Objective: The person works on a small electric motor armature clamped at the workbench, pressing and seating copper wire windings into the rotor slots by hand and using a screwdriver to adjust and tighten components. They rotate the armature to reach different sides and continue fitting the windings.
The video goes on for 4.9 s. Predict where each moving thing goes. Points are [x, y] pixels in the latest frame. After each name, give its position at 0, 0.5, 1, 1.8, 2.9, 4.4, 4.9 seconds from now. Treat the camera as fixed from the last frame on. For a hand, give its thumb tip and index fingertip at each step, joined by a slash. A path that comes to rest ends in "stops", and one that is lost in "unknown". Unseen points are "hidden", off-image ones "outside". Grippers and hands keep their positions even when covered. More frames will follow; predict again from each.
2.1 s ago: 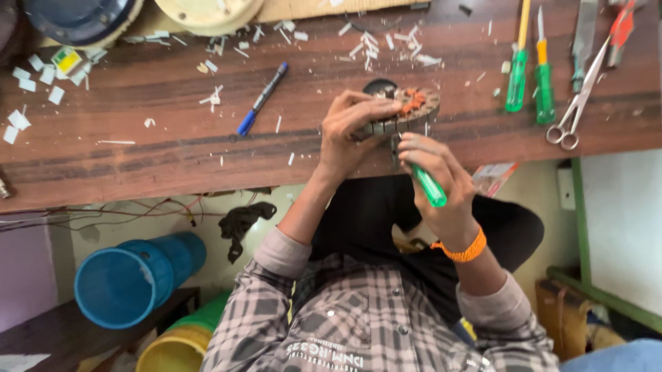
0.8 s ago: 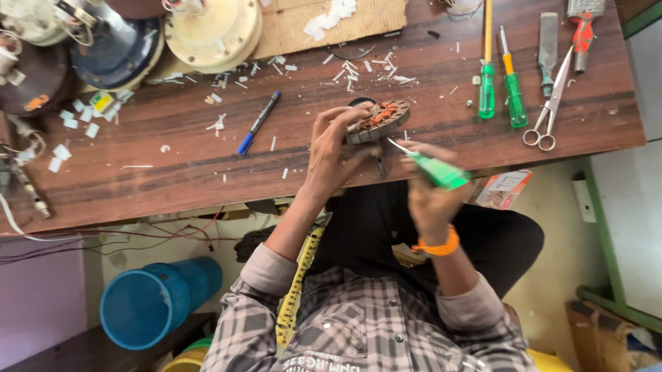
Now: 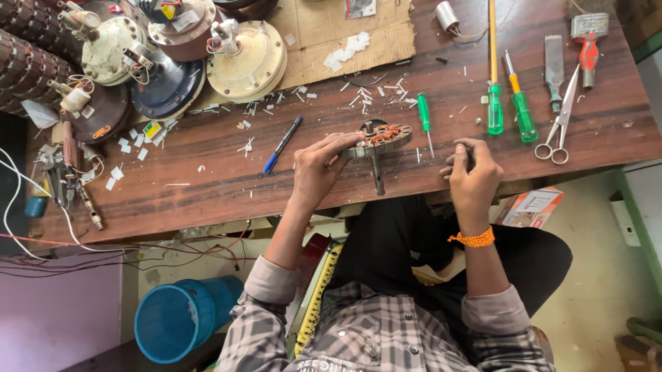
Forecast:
motor armature with copper windings: [376, 141] [380, 140] [384, 141] stops
small dark flat tool: [458, 165] [459, 165] [410, 173] [408, 181] [433, 183] [461, 118] [433, 158]
left hand: [353, 152]/[360, 135] [358, 152]/[363, 132] [365, 150]/[369, 132] [372, 161]/[391, 143] [392, 170]/[390, 162] [377, 154]/[390, 132] [379, 160]/[387, 135]
right hand: [459, 144]/[456, 142] [457, 148]/[455, 146] [391, 167]/[408, 155] [403, 171]/[396, 154] [407, 183]/[407, 174] [432, 118]/[435, 115] [404, 163]/[403, 156]

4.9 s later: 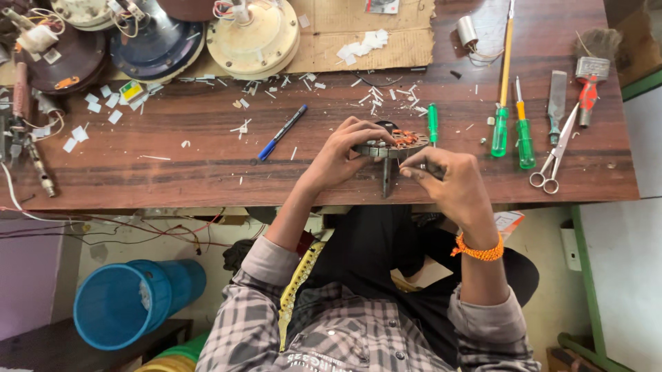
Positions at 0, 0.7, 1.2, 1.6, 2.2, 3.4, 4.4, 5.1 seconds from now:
motor armature with copper windings: [392, 146] [381, 144] [379, 138] [377, 135] [382, 134] [390, 136] [394, 141] [395, 141]
small dark flat tool: [433, 169] [388, 181] [393, 184] [383, 183] [389, 183] [401, 189] [435, 202] [431, 115]
left hand: [378, 163]/[392, 139] [366, 157]/[374, 135] [376, 147]/[378, 126] [375, 134]/[373, 113] [377, 138]/[372, 119] [363, 164]/[389, 148] [383, 176]/[388, 165] [392, 154]/[392, 152]
right hand: [406, 170]/[405, 163] [385, 174]/[388, 164] [378, 168]/[380, 163] [373, 162]/[374, 155] [380, 163]/[379, 155] [388, 170]/[390, 158] [421, 190]/[418, 183] [409, 117]/[409, 113]

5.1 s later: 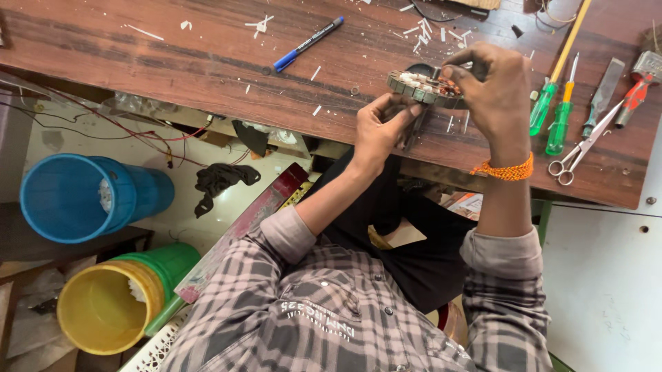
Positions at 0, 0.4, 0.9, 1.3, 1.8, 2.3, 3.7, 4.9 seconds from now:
small dark flat tool: [476, 70] [506, 84] [473, 128] [427, 146] [421, 146] [436, 150] [502, 101] [448, 157]
left hand: [420, 104]/[419, 102] [418, 117]/[417, 102] [413, 106]/[434, 84] [413, 104]/[431, 80] [393, 120]/[418, 108] [410, 112]/[417, 103] [422, 105]/[435, 76] [404, 127]/[416, 113]
right hand: [451, 67]/[452, 62] [480, 79]/[483, 76] [444, 120]/[448, 115] [415, 132]/[416, 125] [411, 130]/[411, 124] [421, 133]/[425, 125] [468, 90]/[472, 87] [428, 140]/[432, 129]

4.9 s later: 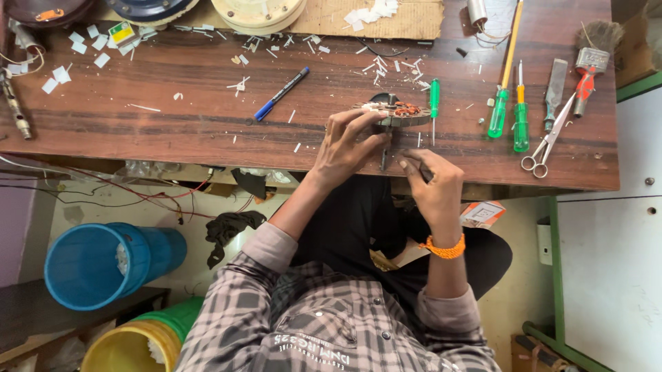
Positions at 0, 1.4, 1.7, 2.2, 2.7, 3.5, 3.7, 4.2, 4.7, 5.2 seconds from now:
small dark flat tool: [424, 172] [447, 125] [422, 146] [399, 158] [398, 162] [423, 102] [433, 95] [476, 105] [432, 154] [408, 174]
left hand: [381, 152]/[387, 137] [389, 130]/[396, 105] [387, 129]/[396, 105] [380, 130]/[394, 104] [363, 150]/[387, 133] [385, 133]/[380, 137] [389, 127]/[384, 132] [395, 134]/[401, 93] [392, 130]/[398, 106] [372, 151]/[396, 136]
right hand: [403, 159]/[405, 149] [420, 123]/[421, 120] [402, 139]/[404, 131] [387, 146]/[388, 141] [385, 151]/[387, 147] [399, 99]/[402, 96] [410, 96]/[413, 92] [447, 101]/[450, 99] [406, 152]/[409, 148] [393, 164]/[396, 160]

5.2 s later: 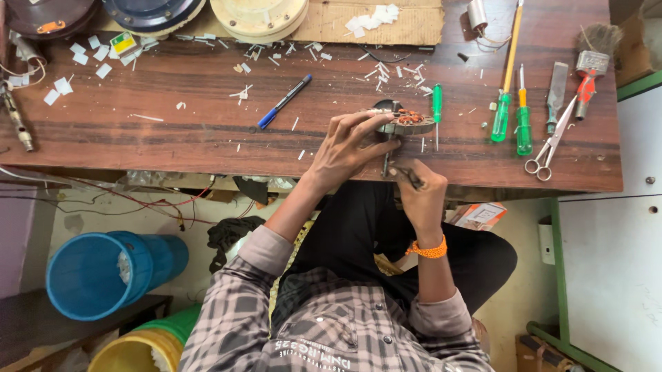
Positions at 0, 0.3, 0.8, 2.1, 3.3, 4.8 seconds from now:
motor armature with copper windings: [399, 123] [395, 120] [391, 121] [396, 125] [376, 121] [390, 126]
small dark flat tool: [411, 178] [442, 182] [423, 107] [421, 164] [383, 178] [400, 193]
left hand: [374, 156]/[398, 141] [382, 159]/[390, 146] [390, 137]/[389, 140] [383, 138]/[396, 112] [369, 130]/[368, 105] [379, 145]/[385, 120]
right hand: [395, 169]/[399, 164] [418, 171]/[420, 165] [399, 105]/[405, 102] [402, 157]/[405, 151] [370, 170]/[372, 164] [381, 182]/[386, 176]

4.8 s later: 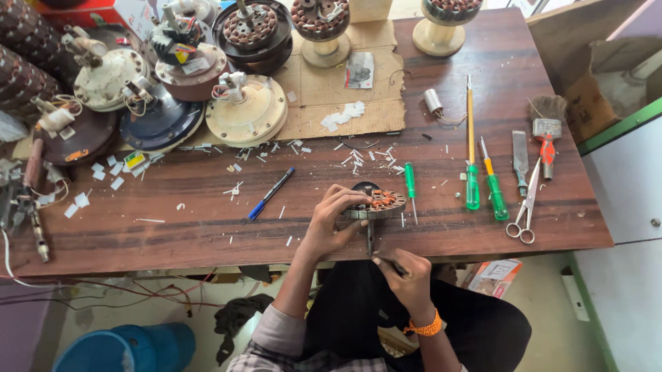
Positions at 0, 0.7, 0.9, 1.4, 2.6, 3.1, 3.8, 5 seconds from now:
motor armature with copper windings: [373, 206] [384, 205] [383, 204] [380, 202] [411, 212] [411, 213] [384, 197] [382, 201]
small dark flat tool: [395, 267] [435, 297] [434, 297] [412, 285] hidden hidden hidden [397, 236]
left hand: [366, 223]/[367, 201] [381, 223]/[380, 197] [381, 222]/[380, 197] [378, 219]/[375, 196] [404, 239]/[407, 209] [404, 235]/[407, 207] [379, 207]/[381, 188] [366, 212]/[373, 192]
right hand: [376, 257]/[379, 251] [417, 278]/[413, 273] [417, 273]/[415, 271] [391, 258]/[387, 263] [337, 289]/[339, 270] [334, 284]/[329, 269] [343, 296]/[327, 281] [381, 219]/[385, 212]

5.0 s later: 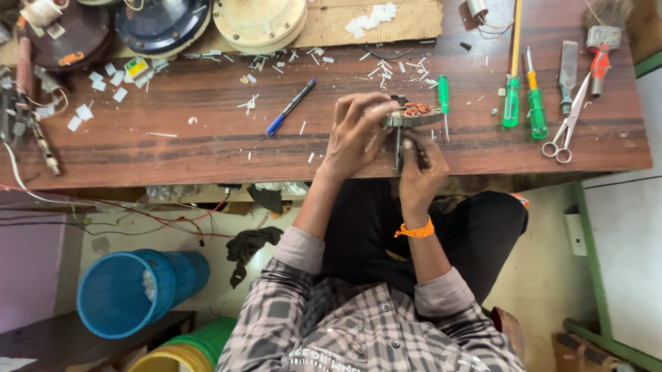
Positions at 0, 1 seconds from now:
motor armature with copper windings: [410, 116] [395, 116]
small dark flat tool: [420, 157] [425, 117]
left hand: [390, 130]/[402, 104] [396, 134]/[390, 135]
right hand: [404, 139]/[409, 131] [403, 114]/[407, 109]

